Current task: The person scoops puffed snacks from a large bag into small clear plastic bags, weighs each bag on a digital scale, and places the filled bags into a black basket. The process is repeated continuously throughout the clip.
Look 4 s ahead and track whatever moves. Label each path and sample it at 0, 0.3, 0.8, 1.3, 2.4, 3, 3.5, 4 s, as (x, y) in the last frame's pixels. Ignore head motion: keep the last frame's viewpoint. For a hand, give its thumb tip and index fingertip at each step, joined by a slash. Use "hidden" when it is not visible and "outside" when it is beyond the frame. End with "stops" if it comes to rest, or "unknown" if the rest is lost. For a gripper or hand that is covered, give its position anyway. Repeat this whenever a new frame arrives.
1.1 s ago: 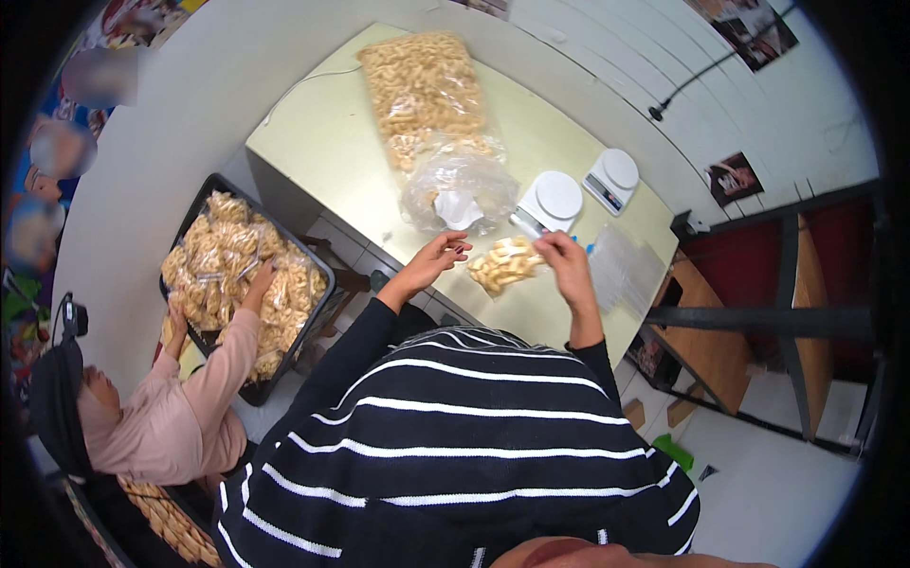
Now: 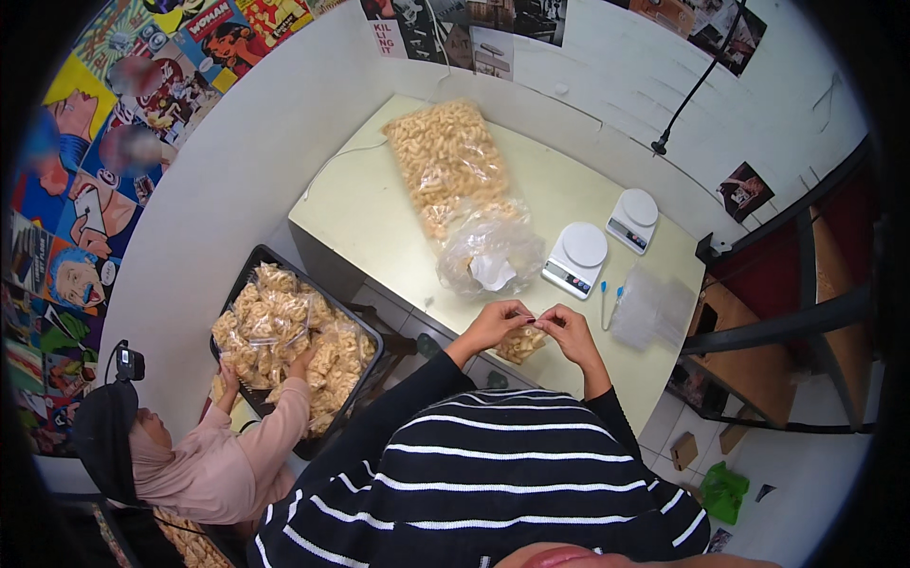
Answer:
small clear bag filled with puffed snacks: (520, 341) (512, 335) (530, 330) (532, 339) (549, 326) (553, 322) (494, 265) (272, 280)
left hand: (530, 319)/(532, 320) (521, 309)/(519, 310) (534, 304)/(536, 304) (535, 311)/(537, 312) (559, 305)/(559, 309) (564, 298)/(565, 303) (481, 231)/(491, 232) (272, 291)/(261, 281)
right hand: (539, 322)/(541, 322) (541, 319)/(544, 316) (562, 310)/(565, 311) (564, 322)/(566, 321) (567, 313)/(572, 313) (582, 320)/(585, 319) (591, 332)/(594, 326) (576, 323)/(574, 318)

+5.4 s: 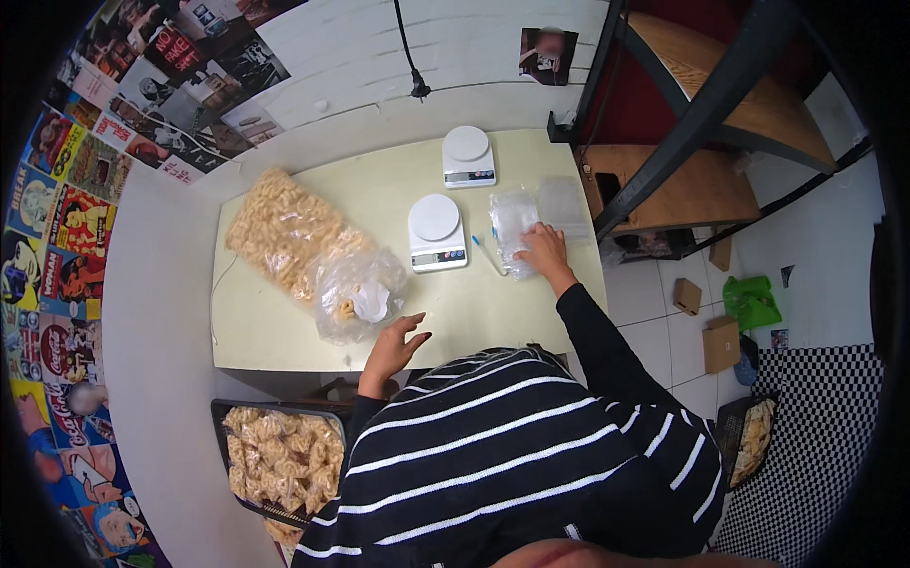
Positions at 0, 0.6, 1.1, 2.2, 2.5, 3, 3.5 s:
small empty clear plastic bag: (515, 234) (485, 264) (521, 326) (478, 363) (438, 333) (370, 337) (309, 364)
left hand: (430, 335)/(423, 315) (473, 297)/(462, 258) (527, 335)/(536, 338) (475, 389)/(515, 368) (448, 365)/(468, 332) (384, 350)/(365, 321) (325, 363)/(302, 343)
right hand: (517, 255)/(522, 240) (506, 272)/(503, 270) (545, 344)/(548, 339) (481, 387)/(485, 384) (443, 352)/(440, 329) (400, 342)/(388, 321) (378, 289)/(384, 285)

